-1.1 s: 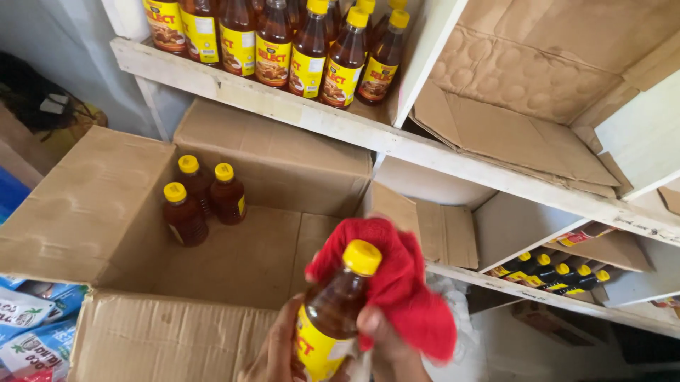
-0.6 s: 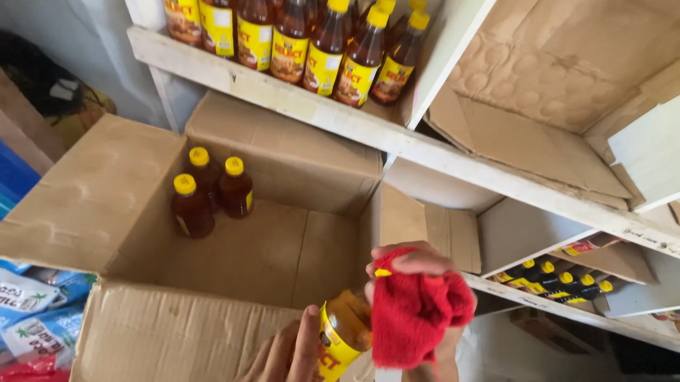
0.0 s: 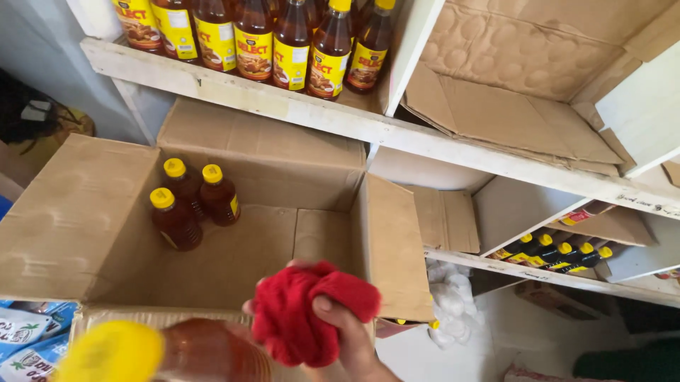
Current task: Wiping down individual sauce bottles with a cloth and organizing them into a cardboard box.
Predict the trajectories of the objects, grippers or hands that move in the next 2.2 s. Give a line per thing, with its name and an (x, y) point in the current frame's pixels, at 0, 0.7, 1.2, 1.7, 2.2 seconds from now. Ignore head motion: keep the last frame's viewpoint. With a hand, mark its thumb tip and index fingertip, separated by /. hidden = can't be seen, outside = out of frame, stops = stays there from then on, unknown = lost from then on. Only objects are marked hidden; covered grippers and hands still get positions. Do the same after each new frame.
brown sauce bottle with yellow cap: (191, 355) (235, 366) (165, 301) (205, 297) (211, 297)
red cloth: (308, 312) (320, 304) (302, 296) (320, 292) (272, 349)
left hand: (248, 328)/(266, 316) (264, 345)/(239, 317) (207, 324)/(186, 272) (246, 327)/(184, 283) (168, 313)/(200, 272)
right hand: (317, 304)/(291, 264) (294, 322)/(274, 296) (284, 324)/(284, 259) (283, 308)/(308, 259) (253, 351)/(267, 295)

